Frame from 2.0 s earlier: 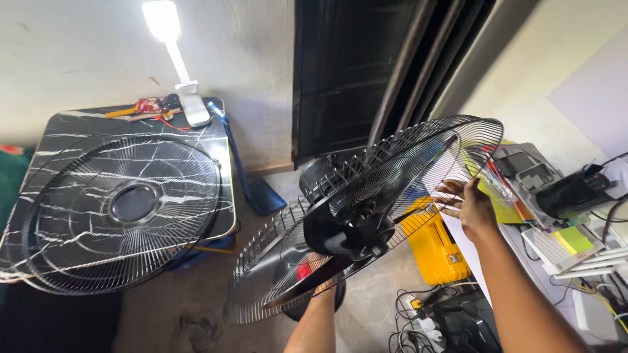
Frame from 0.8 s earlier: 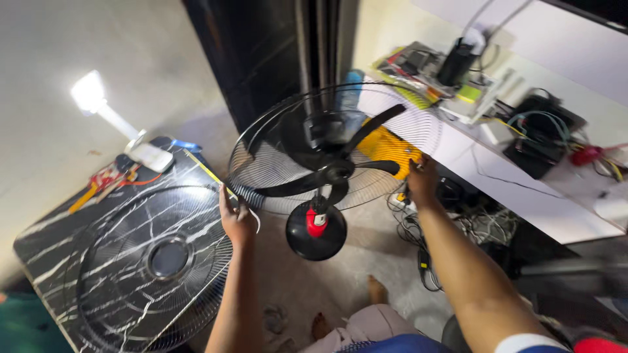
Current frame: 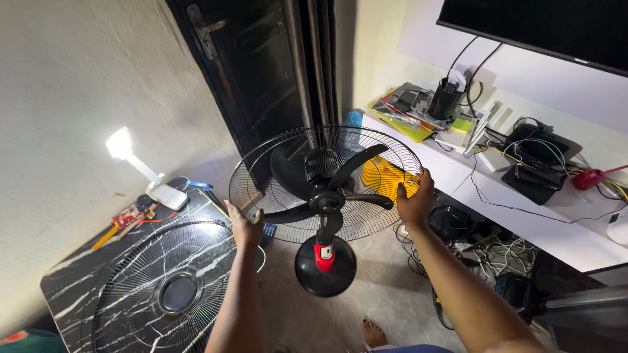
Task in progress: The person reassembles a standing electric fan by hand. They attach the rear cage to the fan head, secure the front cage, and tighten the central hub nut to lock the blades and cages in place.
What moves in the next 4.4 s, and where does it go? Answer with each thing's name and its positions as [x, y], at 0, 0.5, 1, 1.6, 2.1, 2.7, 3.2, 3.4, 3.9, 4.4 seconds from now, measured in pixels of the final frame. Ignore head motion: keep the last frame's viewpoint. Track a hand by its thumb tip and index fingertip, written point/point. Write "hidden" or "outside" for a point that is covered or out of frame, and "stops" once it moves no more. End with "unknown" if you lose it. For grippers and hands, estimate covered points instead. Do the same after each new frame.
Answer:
black standing fan with rear cage and blades: [327, 199] [322, 207] [312, 213] [314, 206] [320, 206] [347, 182] [360, 167] [354, 170] [345, 169] [346, 166]
left hand: [261, 210]/[225, 202] [250, 224]/[213, 231] [338, 227]/[305, 231] [318, 217]/[295, 213] [317, 219]/[296, 207] [303, 243]/[303, 237] [334, 198]/[339, 206] [344, 175]/[350, 188] [335, 170]/[343, 180] [342, 168]/[342, 178]
right hand: [401, 186]/[424, 169] [418, 133]/[410, 143] [306, 138]/[298, 146] [332, 162]/[324, 162] [366, 169]/[365, 159] [381, 159]/[378, 146] [388, 138]/[389, 126] [389, 123]/[389, 113] [357, 79]/[350, 68] [357, 144]/[348, 141]

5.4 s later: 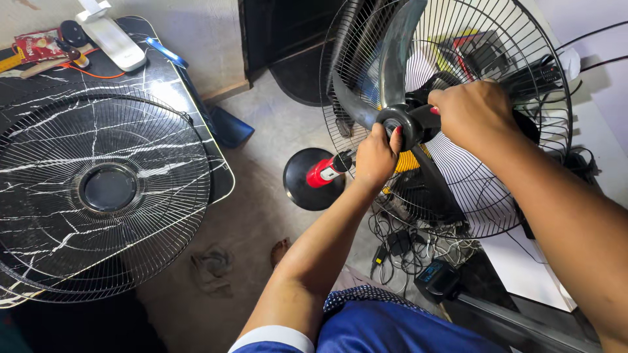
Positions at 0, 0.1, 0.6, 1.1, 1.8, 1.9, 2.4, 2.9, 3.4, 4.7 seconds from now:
left hand: [399, 129]/[384, 136] [400, 128]/[384, 136] [398, 124]/[385, 135] [398, 122]/[386, 136] [395, 118]/[389, 136] [394, 118]/[389, 136] [392, 118]/[389, 137] [393, 122]/[381, 134] [394, 124]/[384, 129] [387, 126]/[377, 131]
right hand: [445, 110]/[438, 109] [445, 108]/[436, 104] [445, 106]/[439, 107] [446, 108]/[440, 107] [445, 107]/[437, 105] [446, 109]/[439, 106] [442, 106]/[435, 104] [438, 108]/[434, 107] [439, 111]/[436, 111] [437, 114]/[444, 96]

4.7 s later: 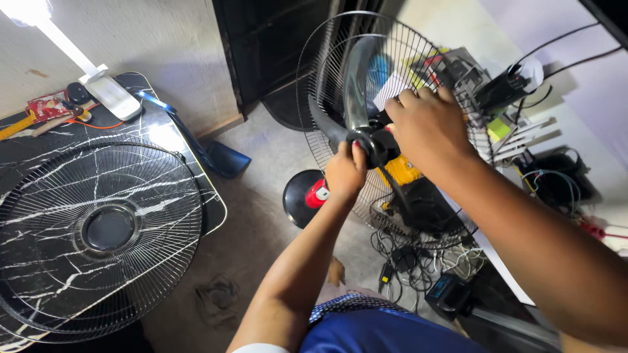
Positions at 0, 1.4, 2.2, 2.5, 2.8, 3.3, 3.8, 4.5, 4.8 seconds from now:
black standing fan with rear cage and blades: [368, 147] [370, 135] [373, 141] [381, 146] [383, 149] [385, 147] [378, 145] stops
left hand: [357, 144]/[351, 150] [383, 219]/[384, 214] [378, 195]/[380, 188] [380, 187]/[377, 176] [391, 182]/[378, 166] [387, 188]/[373, 167] [355, 207]/[350, 196] [294, 274]/[295, 270] [289, 292]/[289, 285]
right hand: [391, 130]/[394, 113] [471, 160]/[468, 152] [479, 166]/[477, 156] [480, 164]/[478, 156] [477, 158]/[469, 150] [486, 159]/[483, 148] [570, 195]/[532, 168] [350, 283]/[347, 270] [358, 270]/[354, 258]

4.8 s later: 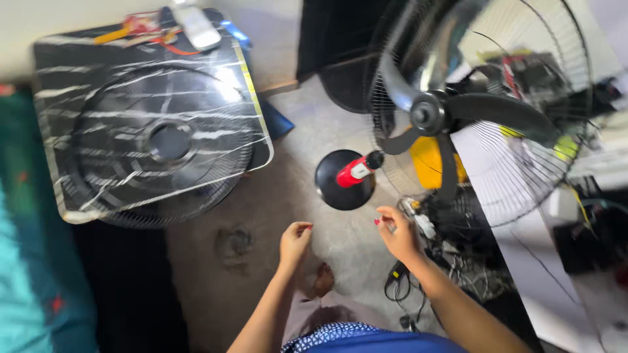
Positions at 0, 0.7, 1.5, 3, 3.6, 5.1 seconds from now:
round wire front fan cage: [170, 141] [170, 141] [183, 132] [179, 105] stops
black fan cage rim ring: [162, 147] [162, 147] [132, 151] outside [273, 232] [445, 121]
left hand: [310, 228]/[311, 224] [146, 215]/[149, 215] [56, 220]/[63, 223] outside [315, 249]/[308, 227] outside
right hand: [381, 222]/[381, 210] [263, 178]/[264, 177] [238, 165]/[239, 158] [216, 167]/[217, 164] [365, 269]/[371, 251] [564, 146]/[589, 132]

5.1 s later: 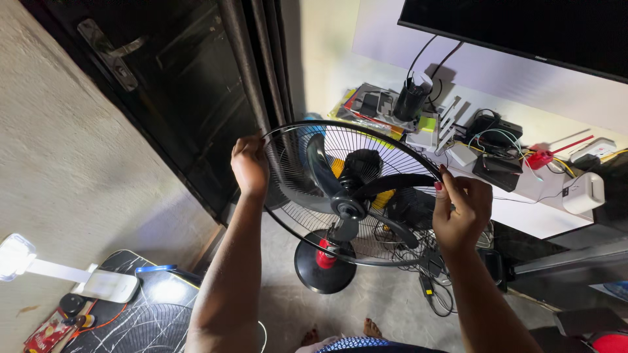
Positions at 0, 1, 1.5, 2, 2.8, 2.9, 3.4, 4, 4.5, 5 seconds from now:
black fan cage rim ring: [353, 193] [365, 194] [366, 194] [372, 191] [366, 179] [371, 180] [376, 183] [373, 183] [368, 193] [367, 192]
left hand: [259, 141]/[260, 139] [271, 147]/[274, 137] [278, 147]/[275, 141] [267, 171]/[261, 165] [272, 196]/[275, 198] [276, 201]/[278, 201] [287, 213]/[291, 210] [298, 223]/[302, 218] [333, 244]/[338, 239] [324, 236]/[329, 237]
right hand: [439, 182]/[442, 167] [458, 183]/[460, 170] [462, 185]/[464, 171] [480, 205]/[485, 198] [457, 237]/[462, 232] [458, 239]/[462, 232] [449, 241]/[452, 237] [445, 243]/[450, 238] [440, 245]/[446, 239] [446, 248]/[451, 246]

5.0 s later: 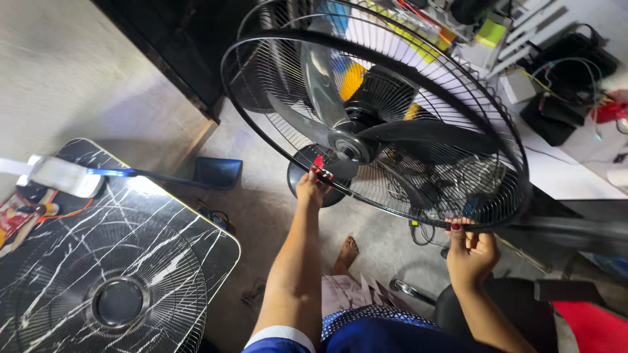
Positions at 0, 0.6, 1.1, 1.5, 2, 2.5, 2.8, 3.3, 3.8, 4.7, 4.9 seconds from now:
black fan cage rim ring: [374, 129] [385, 143] [389, 144] [389, 138] [387, 137] [380, 133] [380, 134] [380, 132] [378, 133] [379, 129] [374, 133]
left hand: [312, 170]/[319, 172] [271, 133]/[275, 128] [257, 107]/[260, 104] [252, 103]/[257, 101] [250, 104]/[253, 100] [249, 104]/[254, 100] [249, 102]/[253, 98] stops
right hand: [455, 224]/[462, 222] [472, 224]/[476, 219] [466, 231]/[468, 224] [465, 228]/[468, 216] [468, 228]/[472, 215] [467, 229]/[472, 216] [466, 231]/[470, 221] [464, 231]/[469, 222] [462, 231]/[467, 222] [460, 232]/[466, 223] [461, 235]/[466, 228]

